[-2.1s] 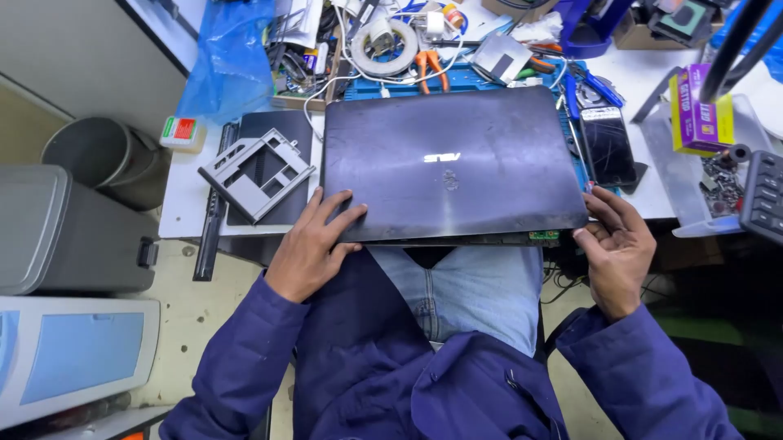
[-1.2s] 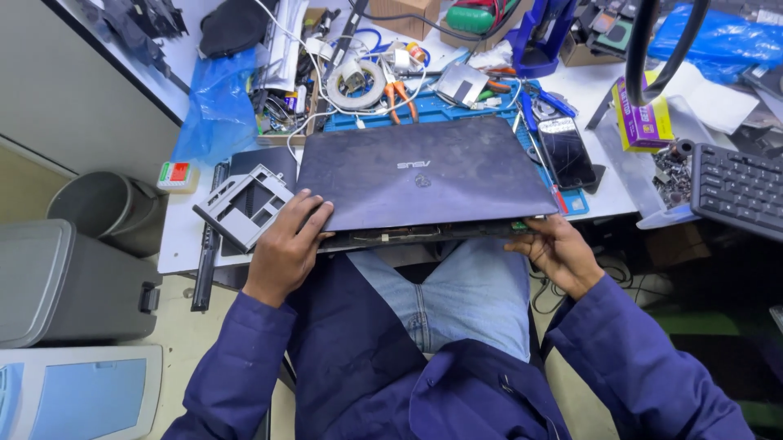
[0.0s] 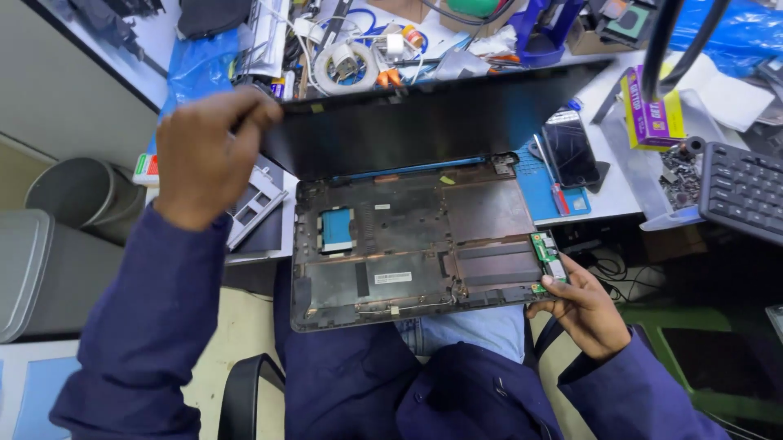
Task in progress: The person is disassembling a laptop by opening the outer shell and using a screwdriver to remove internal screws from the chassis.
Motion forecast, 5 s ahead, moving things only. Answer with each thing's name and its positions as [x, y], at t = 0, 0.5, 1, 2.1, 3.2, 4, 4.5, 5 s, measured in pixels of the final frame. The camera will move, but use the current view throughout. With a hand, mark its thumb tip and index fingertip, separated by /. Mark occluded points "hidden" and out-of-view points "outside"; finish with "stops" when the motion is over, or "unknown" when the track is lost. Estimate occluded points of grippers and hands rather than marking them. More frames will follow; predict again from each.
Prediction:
dark ASUS laptop: [416, 202] [412, 180] [417, 176] [385, 182] [382, 182] stops
small green-handled screwdriver: hidden hidden hidden hidden [534, 134] [526, 150] [530, 148] [551, 147]
left hand: [260, 109]/[276, 115] [274, 10]/[262, 15] [270, 20]/outside [224, 66]/[255, 98] [224, 69]/[246, 103] [227, 68]/[247, 83] [226, 70]/[243, 96] [225, 68]/[245, 79]
right hand: [541, 279]/[529, 251] [540, 278]/[526, 253] [539, 274]/[527, 248] [542, 149]/[531, 142] [532, 138]/[531, 129] [525, 154]/[533, 144] [526, 145]/[524, 144] [545, 138]/[537, 138]

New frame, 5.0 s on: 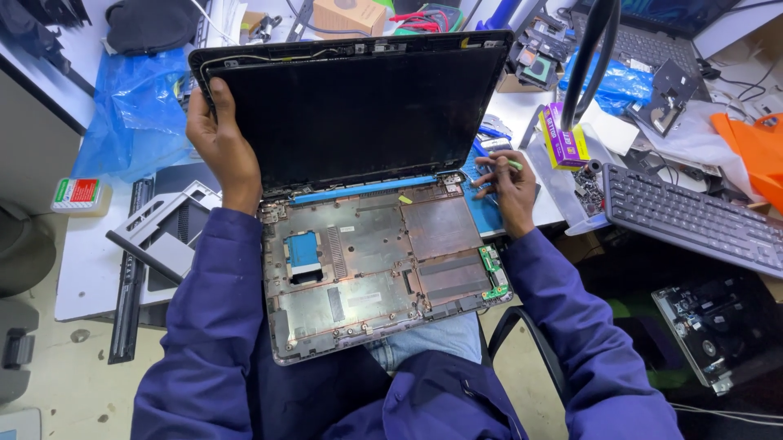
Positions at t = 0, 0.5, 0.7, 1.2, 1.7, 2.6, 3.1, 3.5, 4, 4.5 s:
long red-handled screwdriver: hidden [509, 215] [511, 217] [530, 198] [447, 238] [419, 282] [420, 282] [425, 285] [427, 283] [429, 281]
small green-handled screwdriver: [510, 164] [540, 217] [535, 225] [542, 230] [472, 272] [474, 299] stops
left hand: [214, 84]/[231, 96] [213, 79]/[224, 95] [201, 76]/[213, 86] [205, 75]/[209, 81] [232, 83]/[225, 75] [374, 231]/[378, 225] [377, 235]/[381, 231] [391, 247]/[382, 221] [391, 252]/[379, 224] [400, 260]/[370, 229]
right hand: [499, 158]/[491, 158] [528, 204]/[543, 214] [543, 231]/[543, 231] [550, 230]/[550, 238] [455, 279]/[448, 276] [446, 304]/[430, 292] [448, 302]/[431, 294] [449, 310]/[440, 295] [454, 303]/[444, 305] [453, 303]/[441, 307]

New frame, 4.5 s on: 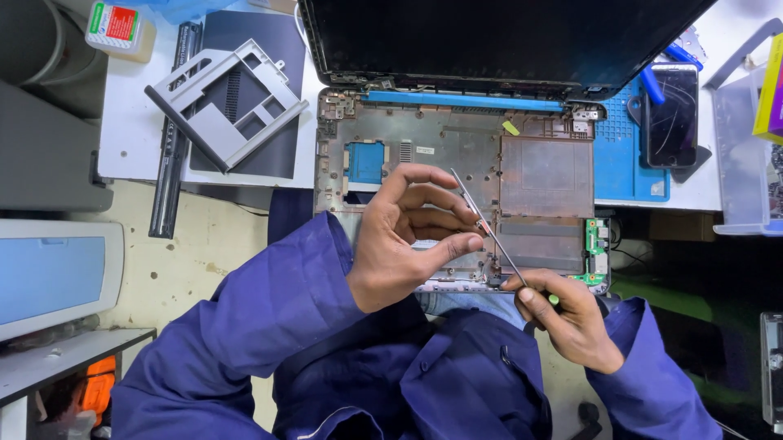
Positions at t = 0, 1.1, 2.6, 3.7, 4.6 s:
long red-handled screwdriver: [498, 243] [496, 233] [507, 223] [508, 229] [507, 231]
left hand: [484, 245]/[454, 189] [480, 230]/[468, 202] [478, 223]/[479, 227] [466, 217]/[475, 213] [474, 222]/[479, 208]
right hand: [525, 292]/[506, 289] [522, 286]/[502, 283] [536, 280]/[514, 278] stops

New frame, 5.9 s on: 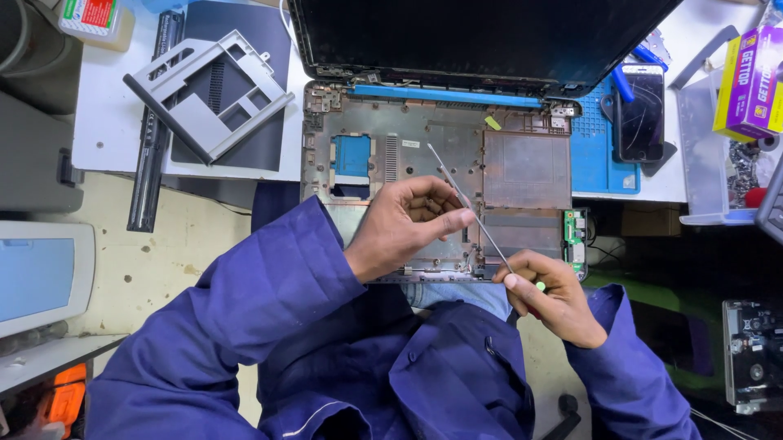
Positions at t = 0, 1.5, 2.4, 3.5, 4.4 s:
left hand: [470, 217]/[467, 208] [457, 198]/[462, 209] [467, 212]/[472, 214] [442, 168]/[442, 182] [473, 221]/[475, 215]

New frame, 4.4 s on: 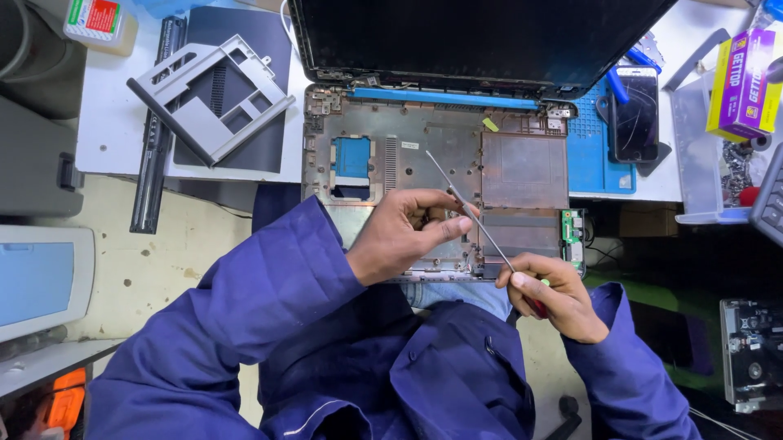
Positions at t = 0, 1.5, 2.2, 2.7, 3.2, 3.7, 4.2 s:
long red-handled screwdriver: [486, 233] [482, 249] [483, 247] [482, 232] [481, 231] [481, 230] [474, 239]
left hand: [471, 221]/[474, 215] [460, 238]/[470, 225] [457, 225]/[465, 216] [390, 180]/[391, 134] [389, 160]/[404, 126] [396, 177]/[411, 121] [409, 155]/[403, 112]

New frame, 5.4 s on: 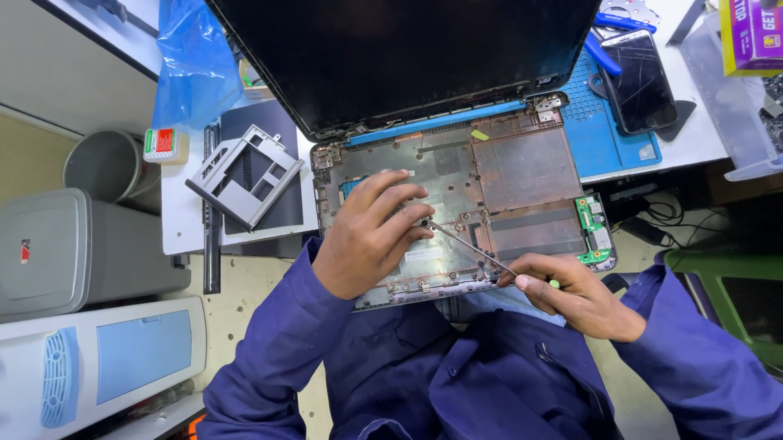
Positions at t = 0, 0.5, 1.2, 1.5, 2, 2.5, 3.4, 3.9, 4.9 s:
dark ASUS laptop: [443, 144] [443, 144] [443, 144] [443, 144] [443, 144] [443, 144] [443, 144] [439, 142] [429, 136]
long red-handled screwdriver: [480, 253] [479, 255] [479, 256] [481, 256] [477, 257] [492, 236] [504, 217] [505, 221] [558, 155]
small green-handled screwdriver: [553, 284] [553, 285] [554, 284] [553, 283] [552, 284] [565, 276] [564, 253] [565, 257] hidden
left hand: [436, 231]/[433, 210] [421, 222]/[434, 219] [423, 224]/[442, 229] [428, 224]/[441, 227] [421, 225]/[433, 231] [419, 217]/[415, 168] [383, 16]/outside unknown
right hand: [522, 277]/[501, 287] [521, 278]/[500, 288] [522, 278]/[501, 288] [522, 279]/[500, 288] [518, 279]/[498, 289] [532, 269]/[509, 274] [538, 252]/[533, 252] [537, 252]/[528, 249] [579, 217]/[571, 161]

